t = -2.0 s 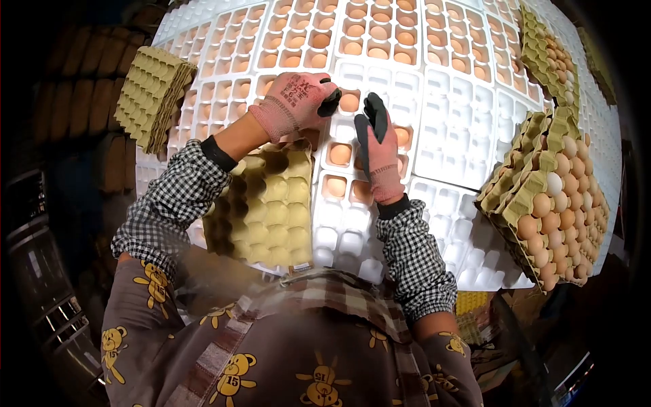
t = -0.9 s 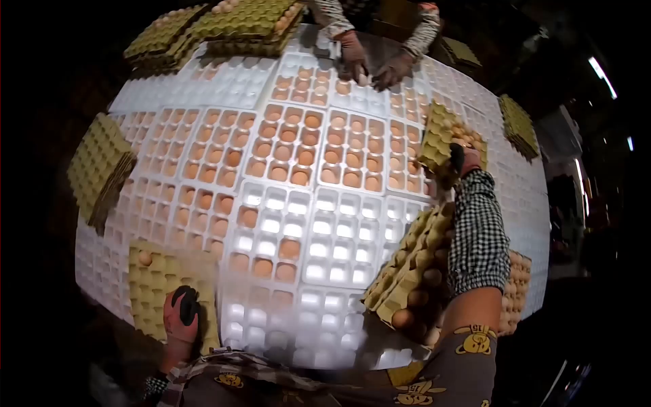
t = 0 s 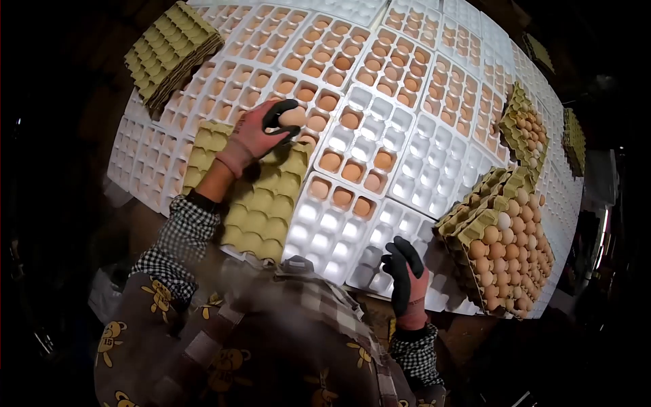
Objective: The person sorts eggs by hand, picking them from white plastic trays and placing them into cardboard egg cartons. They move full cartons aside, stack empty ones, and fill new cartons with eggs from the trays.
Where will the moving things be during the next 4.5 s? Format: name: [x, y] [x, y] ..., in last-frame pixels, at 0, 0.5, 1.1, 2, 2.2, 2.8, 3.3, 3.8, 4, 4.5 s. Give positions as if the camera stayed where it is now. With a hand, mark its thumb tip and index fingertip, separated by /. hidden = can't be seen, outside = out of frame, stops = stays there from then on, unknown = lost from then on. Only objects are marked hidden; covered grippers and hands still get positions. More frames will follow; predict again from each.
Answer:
green cardboard egg tray: [252, 191] [241, 187] [118, 36] [171, 47] stops
brown egg: [293, 118] [371, 130] stops
brown egg: hidden hidden hidden [520, 302] [526, 305] [542, 303] [541, 265] hidden hidden hidden
stack of cardboard trays of brown eggs: [532, 277] [532, 277] [532, 277] [532, 277] [532, 277] [532, 277] [519, 274] [547, 273] [554, 273] [552, 279]
left hand: [291, 134]/[292, 105] [294, 227]/[278, 190] [144, 85]/[144, 62] [462, 281]/[475, 267] [499, 329]/[517, 321] [508, 274]/[507, 265] [520, 271]/[519, 256] [562, 266]/[559, 260] [564, 254]/[555, 252] [559, 274]/[557, 267]
right hand: [398, 254]/[396, 241] [377, 277]/[379, 264] [350, 273]/[349, 261] [512, 314]/[526, 313] [529, 311]/[529, 304] [541, 305]/[547, 301] [525, 281]/[525, 275] [541, 295]/[538, 286] [547, 297]/[547, 294] [559, 304]/[560, 301]

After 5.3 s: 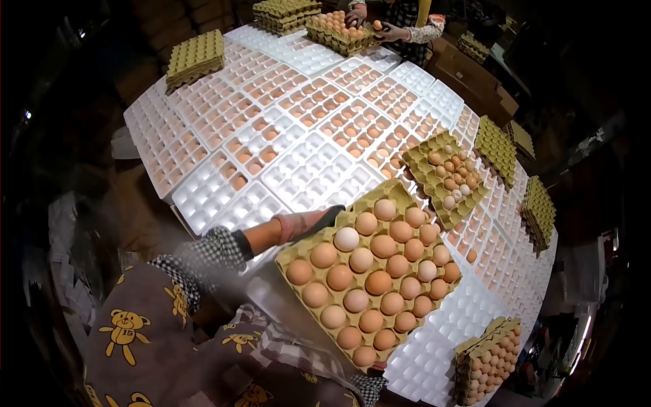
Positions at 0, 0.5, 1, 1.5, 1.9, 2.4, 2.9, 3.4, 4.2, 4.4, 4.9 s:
stack of filled cardboard egg trays: [371, 277] [413, 331] stops
green cardboard egg tray: [371, 277] [414, 333] [421, 331] stops
handful of eggs: hidden [376, 348] [365, 345] [403, 311] [353, 216] [330, 205] [343, 223] stops
handful of brown eggs: hidden [409, 377] [429, 377] [435, 346] [379, 319] [356, 223] [353, 241] stops
handful of eggs: hidden hidden hidden hidden hidden hidden hidden [422, 314] [468, 292] [474, 287] [372, 187]
handful of brown eggs: hidden hidden hidden hidden hidden hidden hidden [433, 328] [470, 303] [477, 306] [405, 219]
left hand: [343, 222]/[352, 219] [378, 321]/[384, 315] [382, 352]/[394, 335] [387, 334]/[409, 326] [347, 236]/[354, 216] [319, 224]/[328, 211] [341, 227]/[354, 212] [385, 313]/[410, 298] [445, 292]/[456, 289] [462, 288]/[465, 276] [366, 200]/[370, 183]
right hand: [386, 315]/[391, 306] [451, 374]/[454, 363] [427, 379]/[429, 365] [421, 357]/[432, 338] [372, 328]/[387, 308] [335, 231]/[346, 216] [310, 274]/[330, 259] [436, 338]/[449, 327] [464, 316]/[474, 299] [484, 317]/[484, 301] [409, 221]/[414, 213]

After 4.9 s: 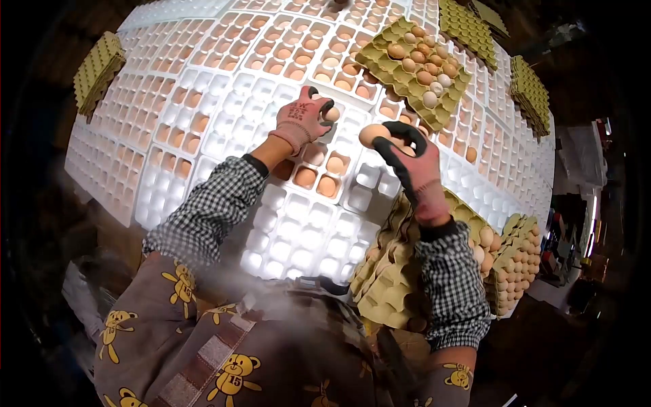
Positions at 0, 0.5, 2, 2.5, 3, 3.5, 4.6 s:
handful of eggs: [328, 110] [291, 110] [387, 215] hidden hidden hidden hidden
handful of brown eggs: [381, 138] [344, 123] [405, 222] hidden hidden hidden hidden
handful of brown eggs: hidden hidden [444, 253] [458, 237] [259, 80] [248, 90] hidden
handful of brown eggs: hidden hidden [461, 333] [459, 314] [297, 166] [256, 109] hidden
left hand: [327, 127]/[325, 105] [301, 130]/[302, 108] [435, 299]/[457, 279] [451, 279]/[462, 258] [260, 98]/[254, 79] [238, 108]/[236, 90] [496, 236]/[504, 228]
right hand: [388, 146]/[391, 131] [327, 135]/[339, 114] [468, 344]/[468, 327] [461, 331]/[466, 309] [288, 175]/[303, 156] [249, 111]/[256, 89] [492, 264]/[493, 256]

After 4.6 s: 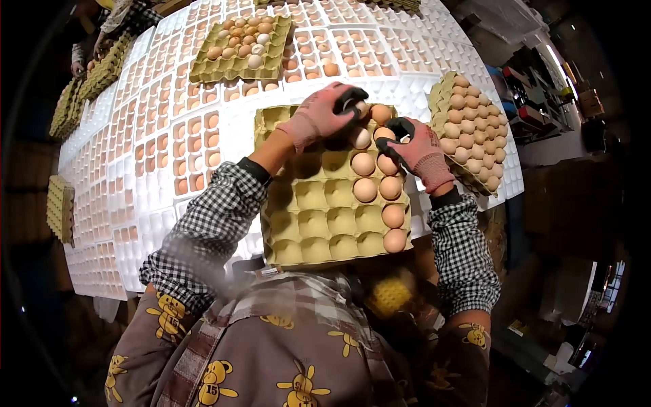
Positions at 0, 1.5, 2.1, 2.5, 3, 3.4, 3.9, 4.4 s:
handful of eggs: [358, 110] [116, 169] [107, 181] hidden hidden hidden hidden hidden
handful of brown eggs: [387, 142] [128, 177] [119, 179] [107, 200] hidden hidden hidden hidden
handful of brown eggs: hidden hidden hidden hidden hidden [387, 180] [386, 177] [292, 208]
handful of brown eggs: hidden hidden hidden hidden hidden [406, 232] [427, 215] [422, 147]
left hand: [352, 105]/[361, 92] [119, 174]/[116, 162] [106, 180]/[99, 171] [105, 222]/[99, 216] [127, 178]/[123, 168] [192, 186]/[197, 173] [381, 199]/[380, 171] [264, 212]/[276, 190]
right hand: [392, 135]/[395, 129] [127, 187]/[128, 169] [122, 190]/[115, 177] [108, 212]/[104, 199] [148, 263]/[140, 249] [394, 243]/[419, 221] [427, 216]/[423, 192] [424, 160]/[412, 137]

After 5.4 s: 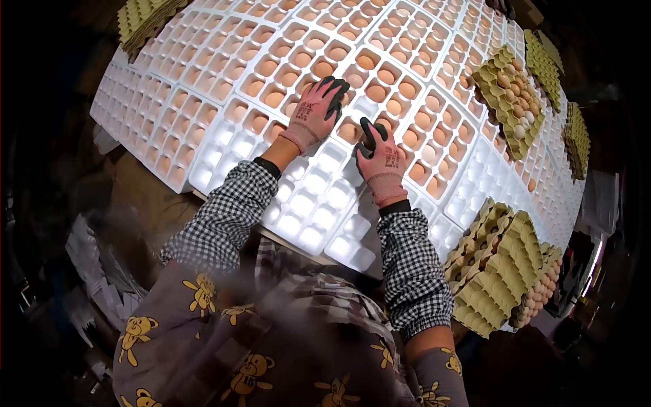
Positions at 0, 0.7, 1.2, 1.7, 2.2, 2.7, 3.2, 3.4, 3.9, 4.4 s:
green cardboard egg tray: [499, 273] [499, 273] [499, 273] [521, 231] [232, 37] stops
handful of brown eggs: [331, 105] [361, 131] [367, 117] hidden hidden hidden hidden hidden hidden hidden
handful of brown eggs: hidden hidden hidden hidden [463, 287] [463, 279] [489, 256] [469, 234] [330, 151] [307, 153]
handful of brown eggs: hidden hidden hidden hidden [466, 295] [476, 279] [500, 268] [496, 271] [362, 175] [341, 176]
left hand: [336, 109]/[343, 86] [360, 147]/[367, 122] [368, 144]/[364, 113] [481, 266]/[482, 225] [348, 168]/[348, 157] [466, 293]/[481, 274] [482, 269]/[490, 257] [466, 248]/[470, 222] [333, 162]/[332, 131] [309, 208]/[301, 175]
right hand: [360, 145]/[371, 121] [371, 178]/[381, 161] [465, 314]/[476, 300] [464, 319]/[482, 305] [455, 316]/[478, 303] [475, 297]/[490, 284] [492, 282]/[508, 267] [494, 286]/[506, 270] [361, 193]/[375, 177] [323, 206]/[336, 179]

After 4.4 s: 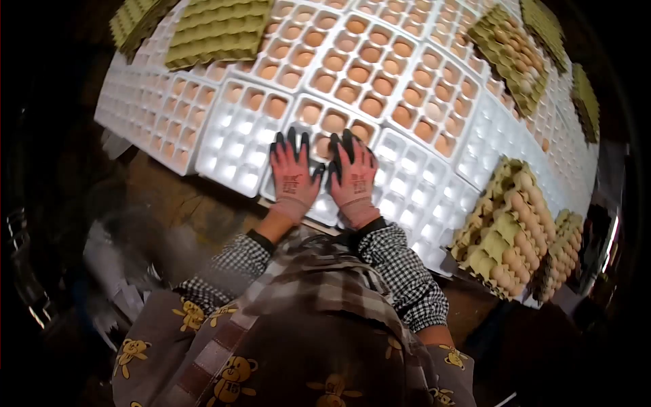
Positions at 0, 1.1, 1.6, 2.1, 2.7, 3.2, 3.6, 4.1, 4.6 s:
handful of brown eggs: [308, 122] hidden [321, 117] [321, 117] hidden hidden hidden hidden hidden
handful of eggs: hidden [546, 191] [490, 243] [288, 152] [291, 163] [333, 189] [333, 189] hidden hidden
handful of brown eggs: hidden [557, 239] [536, 272] [340, 184] [323, 194] [323, 194] [323, 194] hidden hidden
handful of brown eggs: hidden hidden hidden hidden hidden [508, 280] [514, 262] [528, 233] [403, 158]
handful of brown eggs: hidden hidden hidden hidden hidden [525, 299] [520, 296] [520, 267] [441, 183]
left hand: [314, 176]/[303, 142] [533, 190]/[543, 178] [477, 247]/[482, 219] [300, 158]/[293, 129] [294, 178]/[290, 148] [488, 288]/[506, 279] [506, 266]/[522, 252] [515, 253]/[524, 233] [397, 181]/[403, 151]
right hand: [328, 171]/[338, 141] [564, 240]/[562, 226] [535, 272]/[533, 247] [331, 200]/[340, 175] [346, 235]/[376, 206] [527, 304]/[531, 292] [523, 298]/[527, 286] [514, 276]/[528, 260] [429, 192]/[448, 178]

